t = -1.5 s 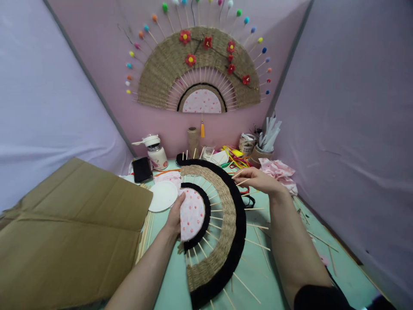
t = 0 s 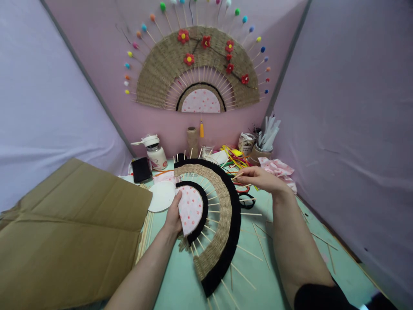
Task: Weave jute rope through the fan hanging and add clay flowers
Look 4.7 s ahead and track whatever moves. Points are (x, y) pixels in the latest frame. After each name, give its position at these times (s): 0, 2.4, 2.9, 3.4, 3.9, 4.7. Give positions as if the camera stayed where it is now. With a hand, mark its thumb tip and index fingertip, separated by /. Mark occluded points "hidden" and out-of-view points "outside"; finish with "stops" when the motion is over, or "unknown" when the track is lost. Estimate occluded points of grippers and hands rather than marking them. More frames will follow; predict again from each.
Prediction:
woven jute fan with black border: (208, 209) (209, 210) (209, 211) (210, 215) (211, 220) (209, 217)
ball of jute twine: hidden hidden hidden (164, 190) (159, 138) (168, 154)
left hand: (183, 193)/(192, 191) (192, 209)/(187, 205) (191, 210)/(186, 206) unknown

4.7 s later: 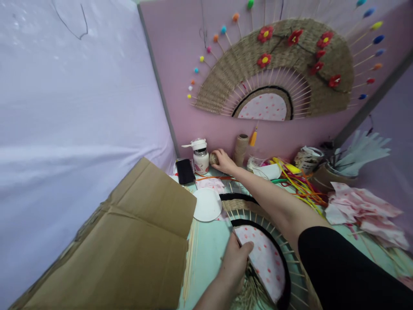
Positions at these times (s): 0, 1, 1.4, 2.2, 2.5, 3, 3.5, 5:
woven jute fan with black border: (271, 245) (270, 236) (256, 217) (248, 212) (244, 209) (243, 210) (239, 235) (239, 236)
ball of jute twine: (214, 158) (223, 161) stops
coiled black cord: hidden (333, 252) (299, 250) (291, 245) (289, 244) (286, 240) (289, 234) (291, 235)
left hand: (254, 245)/(249, 230) (242, 226)/(239, 218) (231, 213)/(228, 204) (227, 215)/(221, 203) (222, 212)/(219, 202) (221, 212)/(218, 201) (221, 215)/(223, 207) (221, 215)/(220, 206)
right hand: (214, 164)/(213, 153) outside/(412, 168) (389, 205)/(346, 199) (304, 211)/(304, 216) (317, 204)/(313, 207) (327, 217)/(321, 222) (375, 183)/(373, 189) (367, 195)/(366, 188)

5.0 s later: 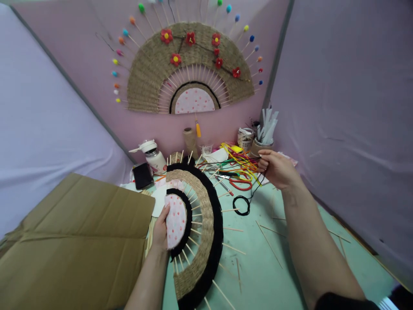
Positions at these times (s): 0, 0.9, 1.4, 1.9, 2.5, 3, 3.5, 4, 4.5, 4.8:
woven jute fan with black border: (192, 220) (213, 241) (181, 228) (189, 224) (198, 218) (198, 217) (197, 216) (196, 215) (194, 213) (194, 212)
coiled black cord: (241, 205) (242, 205) (242, 206) (247, 211) (239, 209) (237, 208) stops
left hand: (172, 208)/(174, 200) (194, 217)/(197, 209) (184, 212)/(191, 207) unknown
right hand: (259, 159)/(259, 153) (215, 172)/(212, 179) (223, 169)/(221, 174) (210, 194)/(200, 190) (216, 179)/(211, 179) (217, 176)/(214, 175) (217, 177)/(214, 177) (227, 168)/(229, 173) (226, 169)/(220, 174) (218, 177)/(215, 184)

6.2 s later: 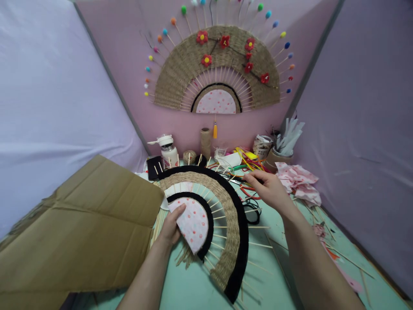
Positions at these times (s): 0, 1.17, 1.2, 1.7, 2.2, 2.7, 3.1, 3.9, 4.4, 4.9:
woven jute fan with black border: (208, 211) (214, 194) (214, 194) (214, 193) (212, 192) (211, 189) (210, 181) (204, 154) (199, 153) (196, 154)
coiled black cord: (252, 212) (261, 213) (262, 213) (259, 210) (258, 211) (258, 211) (260, 213) (261, 211) (257, 206) (258, 205)
left hand: (186, 206)/(189, 205) (193, 188)/(198, 185) (194, 189)/(198, 185) (196, 190)/(200, 190) (194, 190)/(198, 188) (193, 189)/(196, 186) (192, 181)/(196, 178) (186, 159)/(191, 155) (182, 158)/(185, 155) (180, 159)/(183, 156)
right hand: (245, 175)/(242, 182) (278, 157)/(255, 173) (276, 158)/(254, 173) (264, 163)/(245, 176) (263, 162)/(252, 175) (265, 167)/(258, 177) (283, 162)/(263, 170) (288, 143)/(263, 153) (280, 148)/(256, 159) (270, 150)/(254, 160)

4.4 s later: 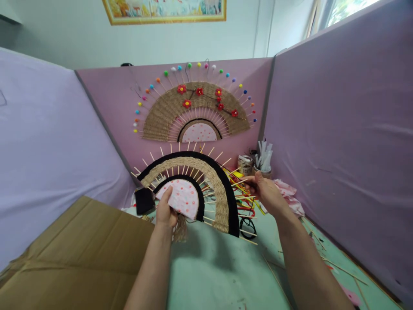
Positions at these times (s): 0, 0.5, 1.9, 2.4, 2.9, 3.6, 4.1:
woven jute fan with black border: (189, 181) (186, 182) (185, 177) (181, 176) stops
coiled black cord: (247, 228) (248, 227) (257, 227) (254, 227) (251, 220) (250, 225) (250, 220)
left hand: (172, 188)/(175, 185) (171, 189)/(173, 185) (169, 187)/(170, 183) (166, 187)/(166, 182) (161, 187)/(163, 183) stops
right hand: (255, 171)/(240, 182) (248, 174)/(238, 182) (256, 175)/(237, 183) (254, 177)/(243, 185) (253, 192)/(246, 193) (242, 199)/(232, 197) (254, 197)/(246, 197)

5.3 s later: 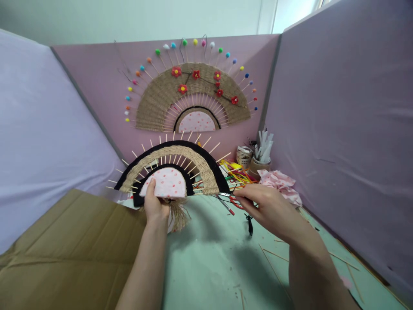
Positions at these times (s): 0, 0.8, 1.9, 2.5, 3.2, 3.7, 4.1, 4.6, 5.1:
woven jute fan with black border: (171, 166) (165, 165) (164, 164) (168, 166) (164, 166) (161, 164) (165, 163) (163, 164) (166, 165)
coiled black cord: (250, 225) (254, 220) (248, 227) (247, 227) (248, 228) (246, 230) (241, 231) (244, 228) (244, 223)
left hand: (155, 179)/(156, 176) (151, 180)/(151, 176) (152, 178)/(153, 175) (151, 179)/(153, 175) (151, 178)/(152, 176) (147, 179)/(147, 176) (150, 179)/(152, 175) (146, 180)/(148, 175) (151, 179)/(153, 175)
right hand: (240, 197)/(236, 203) (247, 187)/(240, 183) (250, 199)/(239, 201) (242, 201)/(230, 200) (246, 202)/(233, 199) (233, 205)/(227, 206) (225, 212)/(220, 214) (231, 197)/(230, 197) (239, 184)/(243, 190)

